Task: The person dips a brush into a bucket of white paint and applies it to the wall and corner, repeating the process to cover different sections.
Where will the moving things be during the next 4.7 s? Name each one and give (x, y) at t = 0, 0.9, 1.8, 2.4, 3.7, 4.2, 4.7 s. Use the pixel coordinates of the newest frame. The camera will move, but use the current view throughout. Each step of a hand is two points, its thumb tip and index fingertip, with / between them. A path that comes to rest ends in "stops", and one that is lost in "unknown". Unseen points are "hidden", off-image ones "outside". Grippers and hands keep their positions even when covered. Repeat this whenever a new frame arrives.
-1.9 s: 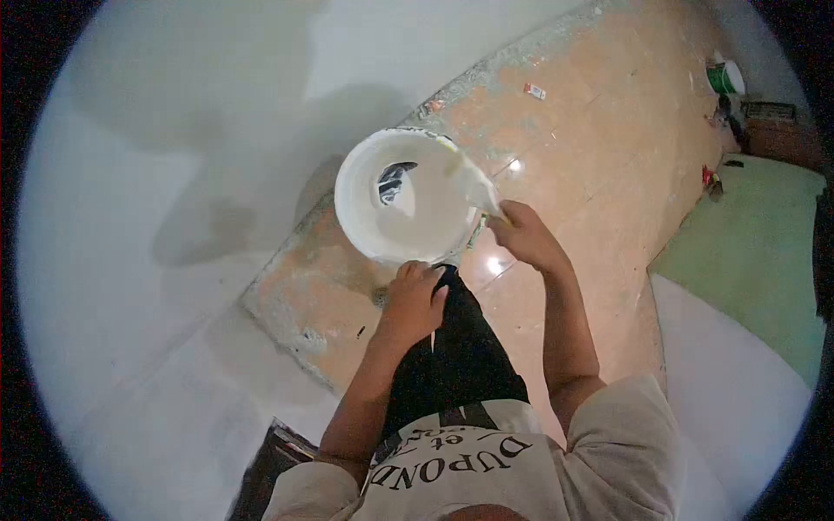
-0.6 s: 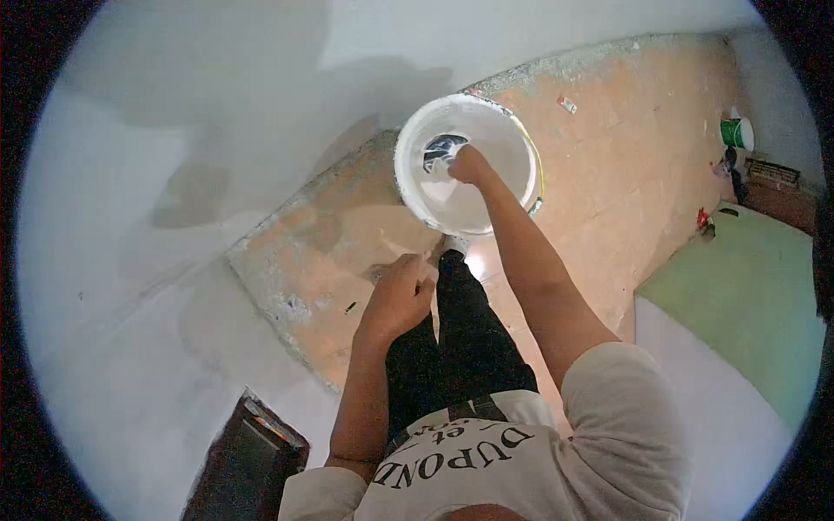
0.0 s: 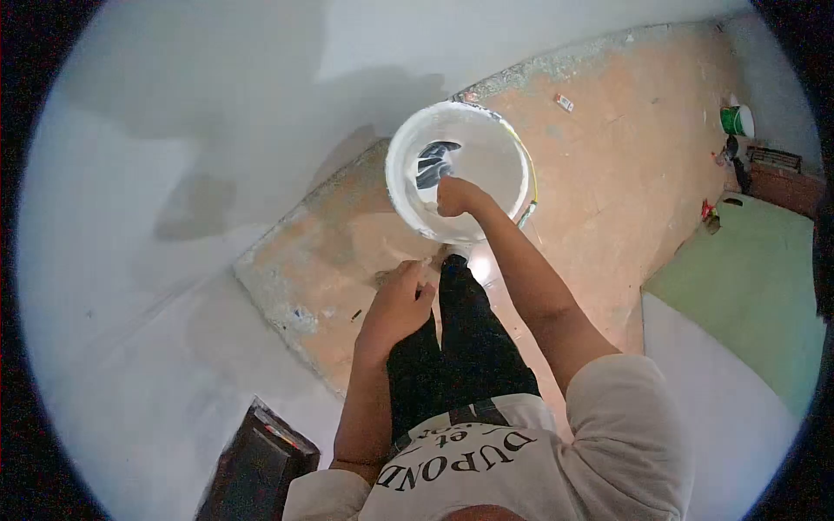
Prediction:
paint brush with yellow handle: (440, 182) (528, 210) hidden hidden hidden hidden hidden
left hand: (432, 280)/(425, 264) (540, 348)/(520, 317) unknown
right hand: (437, 203)/(445, 201) (565, 224)/(545, 232) unknown

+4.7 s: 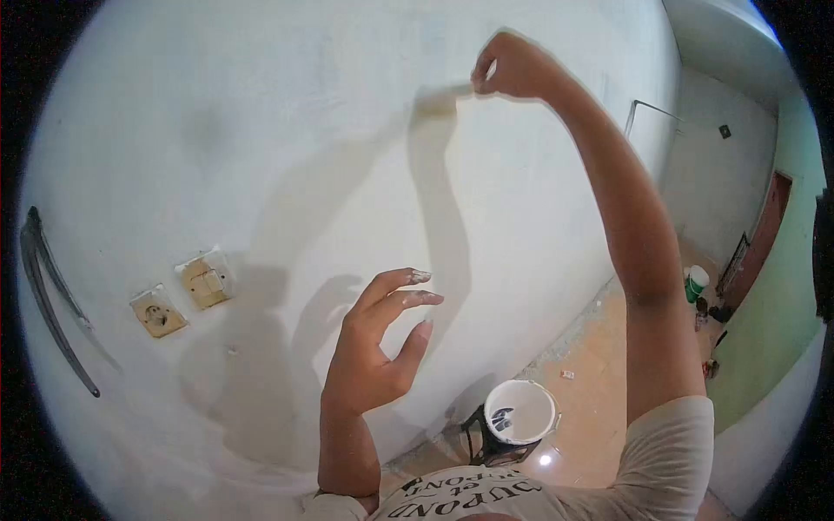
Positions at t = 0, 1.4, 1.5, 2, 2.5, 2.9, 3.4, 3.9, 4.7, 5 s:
paint brush with yellow handle: (450, 96) (387, 5) (383, 32) (368, 181) (373, 256) (338, 171) (324, 50) (349, 156) (422, 273) (394, 176)
left hand: (424, 325)/(437, 301) (411, 334)/(415, 317) (405, 338)/(413, 318) (389, 289)/(411, 286) (400, 282)/(419, 282) (363, 208)/(366, 220) (327, 95)/(306, 100) (360, 203)/(339, 207) (427, 314)/(421, 296) (284, 286)/(264, 245)
right hand: (484, 85)/(486, 80) outside outside (408, 228)/(403, 217) (409, 311)/(420, 266) (470, 294)/(473, 249) (526, 288)/(517, 259) (515, 314)/(502, 298) (438, 313)/(417, 317) (409, 239)/(408, 213)

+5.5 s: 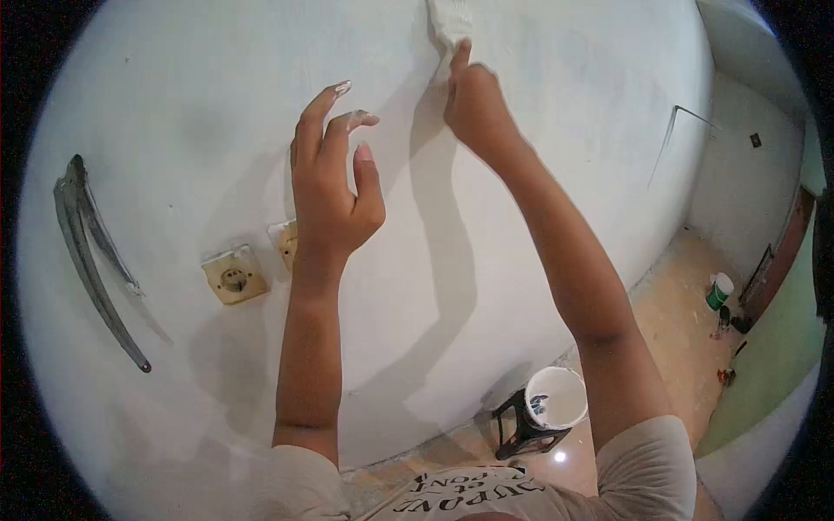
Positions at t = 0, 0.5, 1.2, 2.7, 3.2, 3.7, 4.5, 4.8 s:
paint brush with yellow handle: (452, 26) (487, 133) (510, 11) (439, 76) (500, 106) (465, 100) outside (459, 59)
left hand: (364, 140)/(365, 117) (397, 191)/(402, 169) (437, 225)/(445, 202) (372, 264)/(360, 204) (412, 279)/(414, 242) (426, 293)/(432, 259) (417, 303)/(426, 278) (410, 309)/(419, 287)
right hand: (459, 90)/(471, 47) (528, 149)/(523, 138) (526, 19)/(527, 13) (453, 129)/(453, 98) (511, 132)/(506, 155) (473, 121)/(474, 159) outside (498, 95)/(494, 80)

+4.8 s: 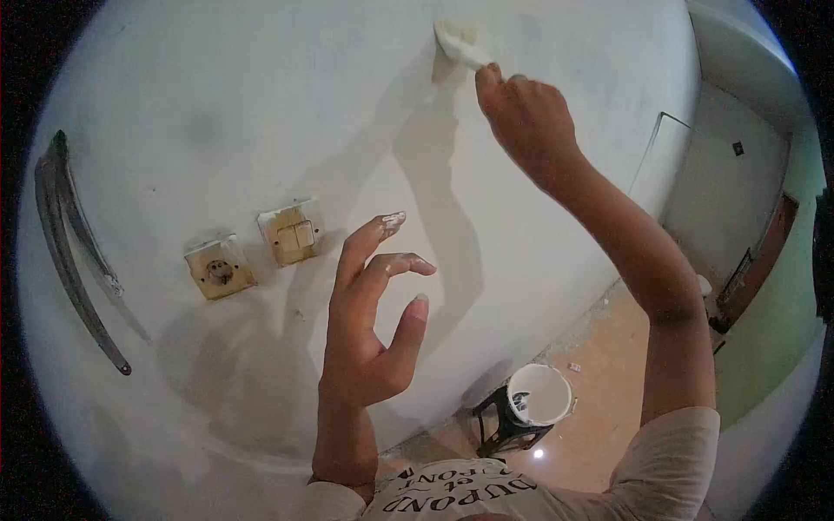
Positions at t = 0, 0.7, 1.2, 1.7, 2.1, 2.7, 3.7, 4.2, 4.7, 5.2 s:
paint brush with yellow handle: (467, 53) (448, 49) (458, 81) (504, 386) (544, 415) (555, 404) (523, 405) (524, 390) (522, 386) (516, 406)
left hand: (416, 303)/(424, 279) (426, 315)/(436, 291) (449, 327)/(448, 285) (469, 408)/(477, 399) (517, 406)/(521, 402) (550, 392)/(547, 388) (555, 376)/(552, 376) (550, 382)/(547, 381) (555, 384)/(552, 383) (560, 389)/(556, 387)
right hand: (502, 92)/(500, 77) (472, 21)/(480, 8) (497, 109)/(490, 101) (513, 396)/(517, 394) (546, 422)/(543, 428) (554, 402)/(551, 408) (513, 410)/(516, 409) (518, 396)/(519, 394) (516, 390)/(518, 393) (515, 419)/(517, 418)

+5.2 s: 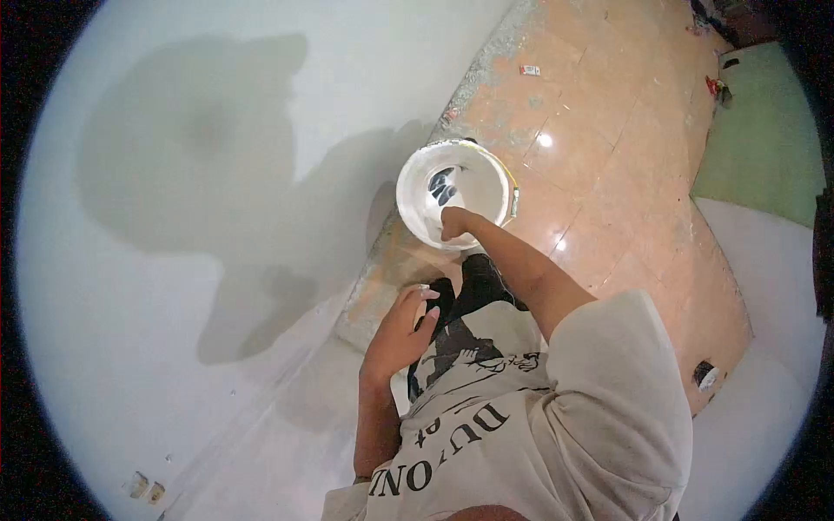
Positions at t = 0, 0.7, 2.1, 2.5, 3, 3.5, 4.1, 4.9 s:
paint brush with yellow handle: (443, 215) (445, 183) hidden hidden hidden hidden hidden hidden
left hand: (434, 311)/(434, 295) (465, 311)/(459, 282) unknown
right hand: (446, 238)/(452, 230) (493, 233)/(467, 208) unknown

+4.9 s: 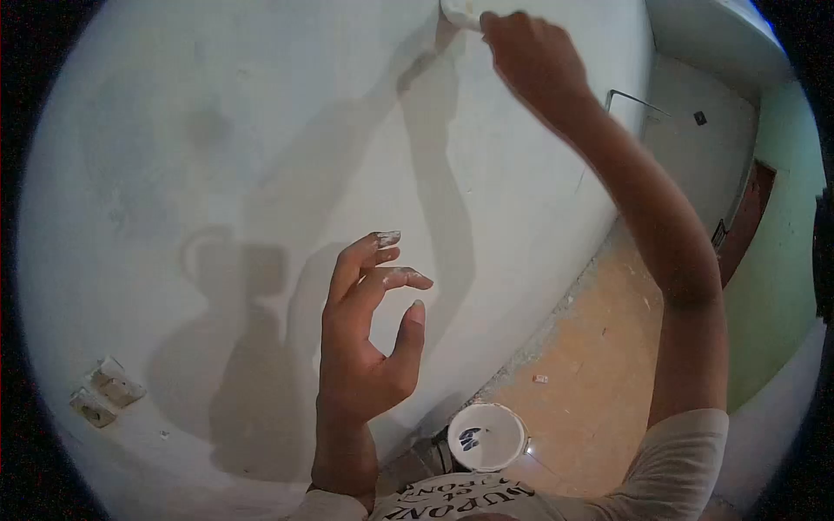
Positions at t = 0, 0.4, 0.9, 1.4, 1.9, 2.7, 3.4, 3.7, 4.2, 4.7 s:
paint brush with yellow handle: (465, 16) (462, 176) (444, 32) (421, 9) (445, 147) (451, 162) (456, 175) (469, 55) (467, 26) (456, 194)
left hand: (410, 310)/(421, 288) (426, 321)/(433, 300) (412, 354)/(422, 329) (411, 349)/(419, 327) (397, 354)/(406, 330) (393, 363)/(407, 343) (400, 352)/(409, 331) (415, 387)/(428, 371) (399, 381)/(411, 343) (404, 389)/(418, 371)
right hand: (497, 40)/(505, 33) (498, 182)/(504, 174) (466, 14)/outside (452, 51)/(475, 51) (499, 165)/(503, 164) outside (496, 188)/(503, 175) (506, 51)/(508, 30) (490, 57)/(497, 55) (479, 216)/(488, 210)

